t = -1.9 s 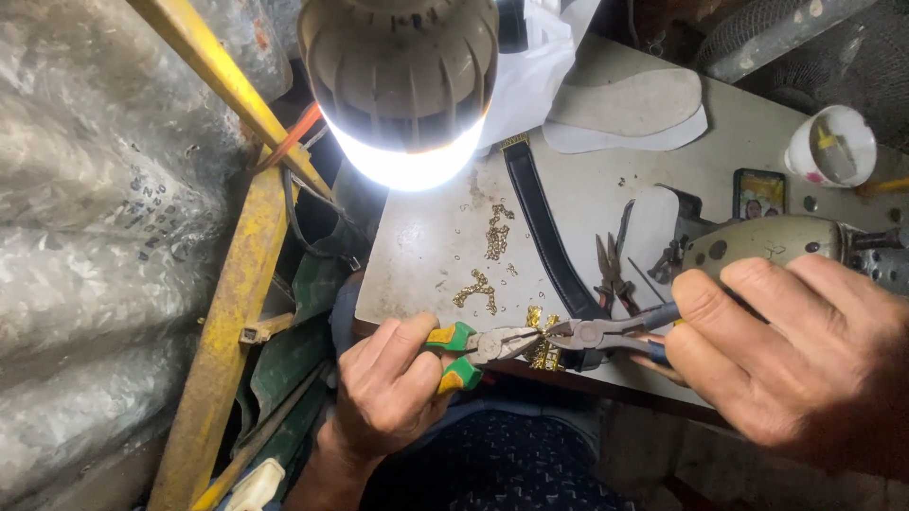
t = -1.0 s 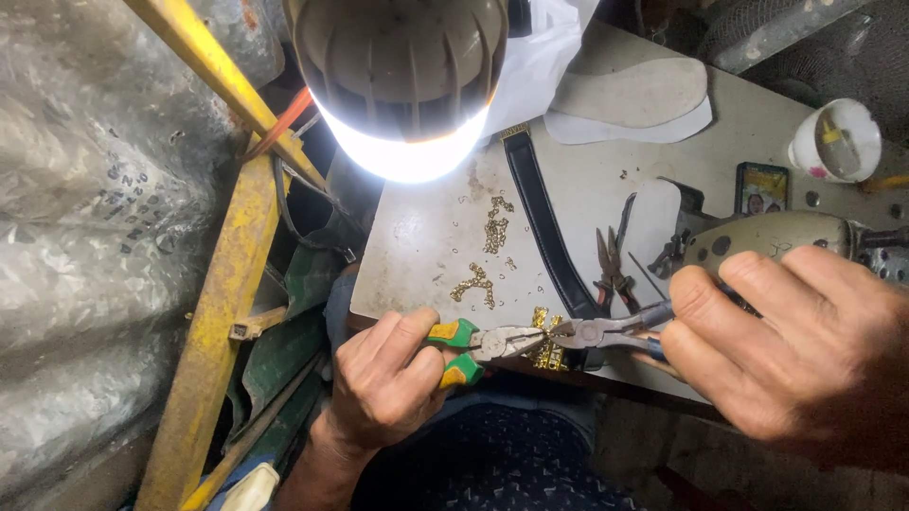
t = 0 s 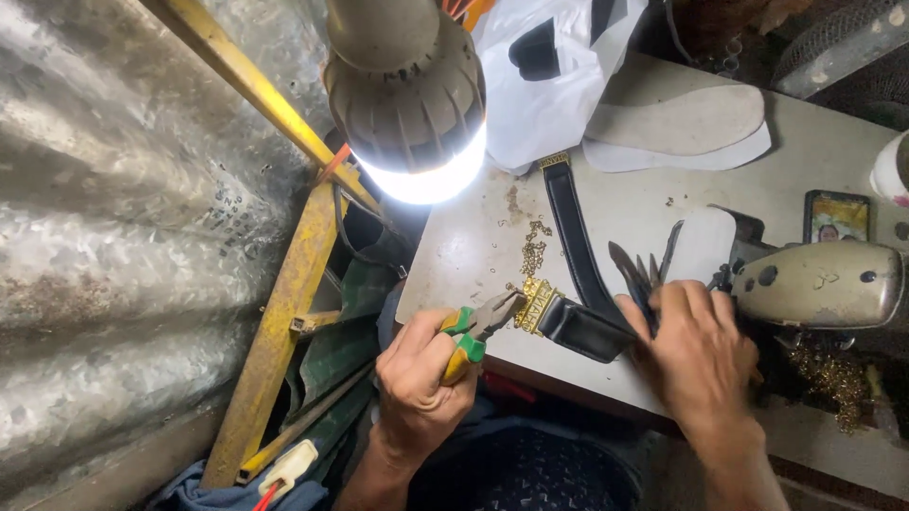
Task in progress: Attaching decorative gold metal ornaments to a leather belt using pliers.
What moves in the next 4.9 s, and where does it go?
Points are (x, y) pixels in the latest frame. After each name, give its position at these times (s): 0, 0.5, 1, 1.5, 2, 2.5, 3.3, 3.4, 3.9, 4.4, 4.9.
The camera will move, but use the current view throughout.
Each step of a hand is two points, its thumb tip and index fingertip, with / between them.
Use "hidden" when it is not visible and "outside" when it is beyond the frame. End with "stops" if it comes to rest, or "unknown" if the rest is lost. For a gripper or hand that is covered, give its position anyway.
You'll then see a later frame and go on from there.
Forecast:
green and yellow handled pliers: (470, 332) (487, 345) (445, 281) (451, 264) (451, 264) (451, 264) hidden hidden hidden hidden hidden
dark blue handled cutting pliers: (646, 295) (608, 298) stops
black leather belt with gold ornaments: (591, 295) (591, 287) (577, 296) (560, 298) (555, 288) (542, 261) (515, 311) (514, 310) (512, 312) (506, 315) (501, 317)
left hand: (469, 341)/(451, 360) (481, 351)/(458, 361) (454, 299)/(436, 300) (463, 290)/(455, 287) (493, 308)/(500, 326) (448, 271)/(460, 286) (454, 208)/(454, 249) (454, 211)/(458, 246) (450, 214)/(454, 251) (441, 223)/(449, 243) (443, 221)/(455, 242)
right hand: (620, 304)/(653, 306) (561, 348)/(545, 325) (571, 346)/(555, 317) (537, 352)/(524, 326) (522, 351)/(520, 309) (487, 319)/(483, 287) (491, 258)/(488, 234) (488, 258)/(491, 235) (480, 255)/(488, 236) (477, 262)/(473, 240) (477, 266)/(472, 240)

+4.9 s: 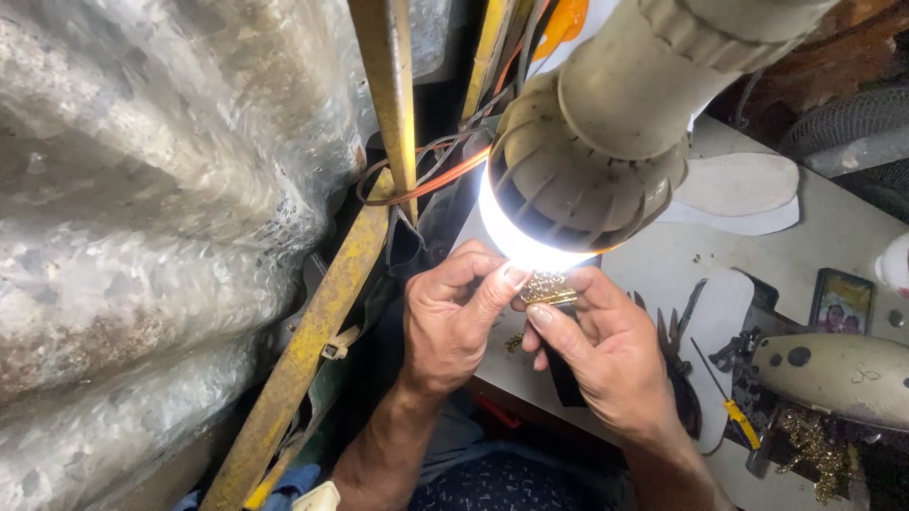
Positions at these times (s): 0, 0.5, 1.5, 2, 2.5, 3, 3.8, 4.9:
black leather belt with gold ornaments: (564, 379) (560, 373) (569, 351) (558, 355) (552, 364) (550, 374) stops
left hand: (520, 270)/(525, 292) (518, 261)/(511, 292) (601, 311)/(602, 269) (586, 314)/(587, 270) (585, 320)/(584, 283) (588, 326)/(596, 275) (599, 311)/(608, 314) (598, 317)/(608, 326)
right hand: (535, 315)/(528, 284) (532, 319)/(533, 298) (650, 233)/(631, 242) (644, 242)/(627, 253) (649, 263)/(636, 262) (639, 280)/(630, 288) (622, 289)/(617, 304) (627, 289)/(625, 302)

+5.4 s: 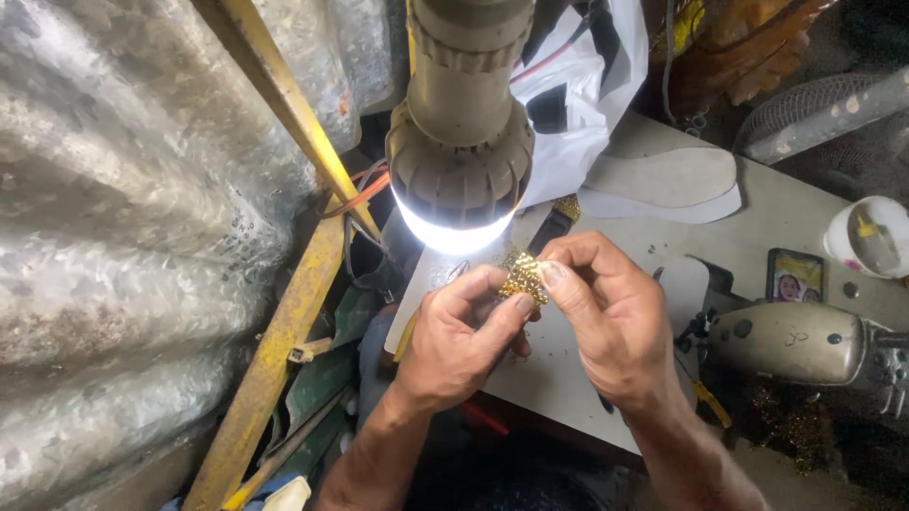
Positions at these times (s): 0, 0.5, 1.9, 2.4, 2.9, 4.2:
black leather belt with gold ornaments: (504, 348) (498, 355) (506, 366) (497, 372) (499, 371) (504, 376)
left hand: (531, 299)/(531, 309) (523, 283)/(532, 279) (525, 296)/(537, 297) (515, 302)/(530, 285) (526, 315)/(532, 307) (530, 318)/(541, 315)
right hand: (549, 267)/(543, 278) (553, 242)/(535, 250) (558, 253)/(539, 265) (559, 270)/(533, 279) (559, 295)/(529, 291) (567, 298)/(550, 303)

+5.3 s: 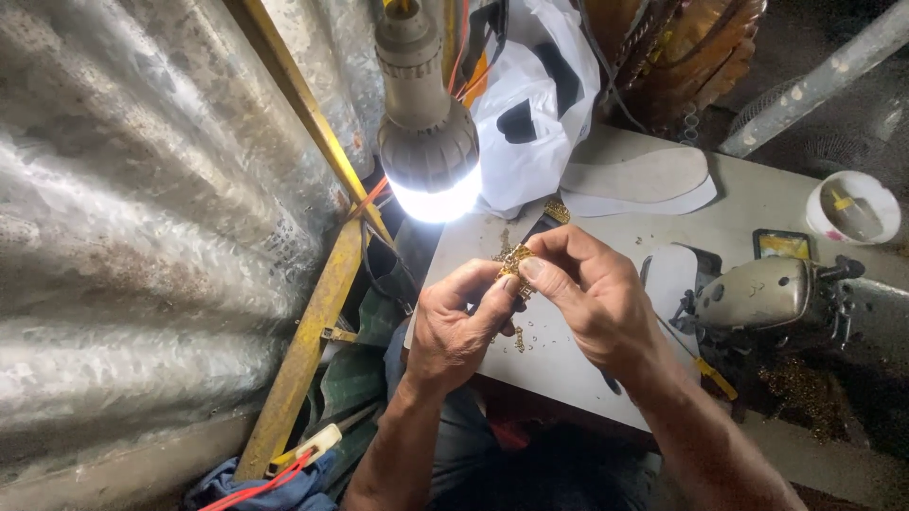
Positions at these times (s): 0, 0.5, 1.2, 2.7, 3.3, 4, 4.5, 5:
black leather belt with gold ornaments: (506, 314) (508, 309) (494, 310) (476, 314) (479, 311) (476, 312) (474, 313) (466, 321)
left hand: (517, 281)/(529, 280) (515, 270)/(528, 265) (488, 243)/(509, 251) (469, 248)/(479, 256) (471, 251)/(479, 256) (473, 260)/(479, 263) (475, 261)/(481, 265) (491, 269)/(478, 230)
right hand: (526, 262)/(517, 263) (531, 250)/(526, 252) (504, 215)/(496, 223) (474, 215)/(466, 224) (480, 215)/(474, 224) (488, 223)/(486, 240) (483, 221)/(482, 236) (484, 220)/(476, 226)

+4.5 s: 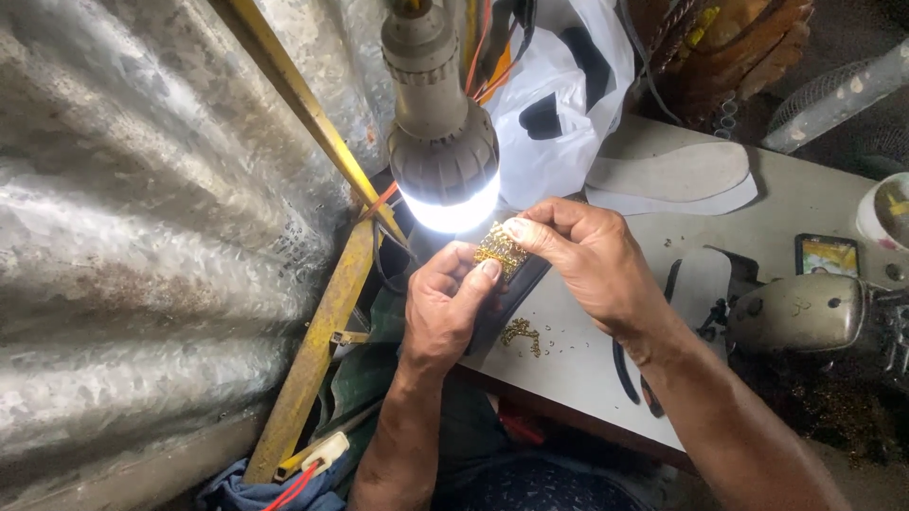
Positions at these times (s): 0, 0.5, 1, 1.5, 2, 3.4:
left hand: (496, 264)/(502, 267) (513, 274)/(500, 230) (514, 266)/(485, 209) (512, 278)/(488, 209) (514, 274)/(481, 202) (515, 296)/(506, 222)
right hand: (506, 222)/(504, 238) (506, 222)/(498, 227) (509, 231)/(503, 231) (511, 235)/(503, 237) (505, 238)/(505, 249) (527, 248)/(522, 254)

